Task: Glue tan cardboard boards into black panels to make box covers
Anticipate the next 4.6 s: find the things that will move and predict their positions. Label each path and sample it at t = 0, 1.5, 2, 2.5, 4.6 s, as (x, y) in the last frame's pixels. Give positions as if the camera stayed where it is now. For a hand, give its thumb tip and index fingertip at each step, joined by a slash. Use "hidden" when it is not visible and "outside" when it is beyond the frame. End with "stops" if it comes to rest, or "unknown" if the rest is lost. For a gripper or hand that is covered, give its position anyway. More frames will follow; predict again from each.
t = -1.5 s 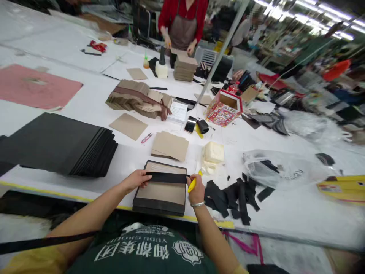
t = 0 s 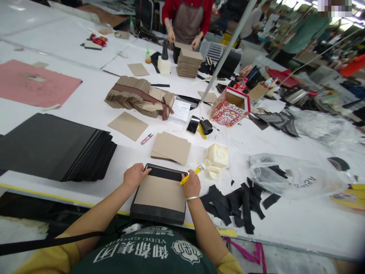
yellow glue brush: (189, 177) (218, 170) stops
stack of black and tan covers: (160, 195) (160, 195) (160, 195) (159, 193) outside
black strip: (165, 174) (167, 177) (167, 177) (166, 175) outside
left hand: (150, 169)/(144, 171) (140, 194)/(138, 188) (161, 188)/(161, 172) (148, 185)/(145, 185) outside/(224, 250)
right hand: (183, 175)/(187, 171) (220, 167)/(221, 172) (177, 188)/(182, 175) (180, 191)/(178, 195) outside

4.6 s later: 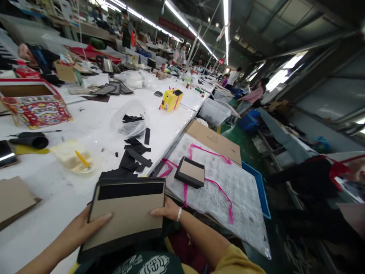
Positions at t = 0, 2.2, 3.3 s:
left hand: (105, 215)/(104, 203) outside unknown
right hand: (154, 215)/(152, 198) (115, 206)/(112, 203) (21, 267)/(36, 254)

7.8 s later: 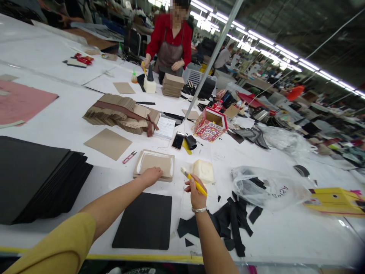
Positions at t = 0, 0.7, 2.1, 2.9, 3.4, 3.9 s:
yellow glue brush: (195, 183) (174, 197) (173, 218) (172, 216) (175, 218) hidden
tan cardboard board: (156, 164) (140, 179) (146, 215) (146, 215) (145, 218) (145, 218)
left hand: (158, 175)/(159, 175) (126, 207)/(124, 200) (122, 216)/(122, 219) (123, 215)/(121, 219) (115, 212)/(114, 212) (114, 230)/(120, 225)
right hand: (192, 180)/(190, 176) (170, 194)/(171, 193) (170, 217)/(170, 216) stops

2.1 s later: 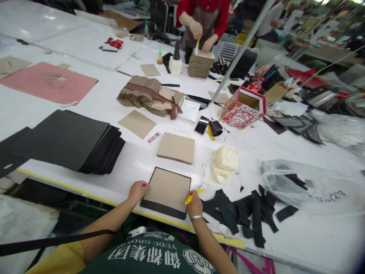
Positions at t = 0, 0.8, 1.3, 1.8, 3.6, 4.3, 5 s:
yellow glue brush: (193, 196) (192, 195) (194, 197) hidden (216, 216) (198, 191) (192, 182)
black strip: hidden hidden hidden hidden (214, 207) (172, 185) (171, 175)
left hand: (149, 185)/(149, 188) (149, 185)/(148, 188) (144, 180)/(143, 180) (144, 193)/(148, 191) (161, 196)/(165, 189) (160, 183)/(157, 184) (158, 171)/(154, 176)

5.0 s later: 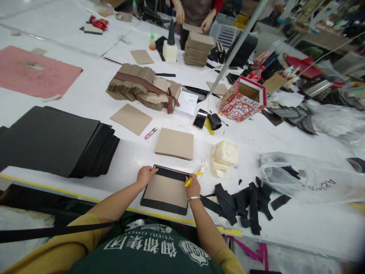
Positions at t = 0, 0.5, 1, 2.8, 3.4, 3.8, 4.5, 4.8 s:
yellow glue brush: (192, 179) (192, 179) (192, 178) (171, 186) (196, 194) (191, 192) (185, 149) (170, 140)
black strip: (171, 174) (172, 174) (171, 174) (161, 179) hidden hidden hidden hidden
black panel: (47, 139) (47, 139) (47, 139) (46, 143) (167, 191) (165, 189) stops
left hand: (157, 169)/(153, 175) (157, 169)/(153, 175) (157, 169)/(153, 175) outside (148, 189)/(146, 190) (148, 185)/(147, 185) (171, 175)/(176, 168) (179, 167)/(181, 154)
right hand: (187, 178)/(189, 176) (188, 178)/(189, 176) (188, 177)/(189, 175) (159, 194)/(162, 184) (192, 195)/(193, 192) (186, 192)/(188, 188) (182, 148)/(182, 148) (169, 140)/(168, 140)

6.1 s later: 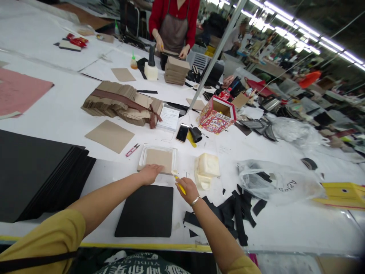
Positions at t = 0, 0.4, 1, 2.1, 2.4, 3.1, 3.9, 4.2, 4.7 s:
yellow glue brush: (180, 185) (169, 166) (171, 167) (178, 180) (180, 186) (179, 208) (174, 205) stops
tan cardboard board: (158, 159) (158, 159) (158, 159) (145, 153) (148, 165) (150, 207) (148, 204) stops
left hand: (155, 174)/(164, 168) (166, 180)/(171, 173) unknown
right hand: (178, 183)/(176, 179) (166, 166)/(163, 162) (168, 167)/(166, 164) (173, 178)/(174, 178) (173, 182)/(178, 181) (173, 209)/(174, 209) (171, 205)/(170, 205) stops

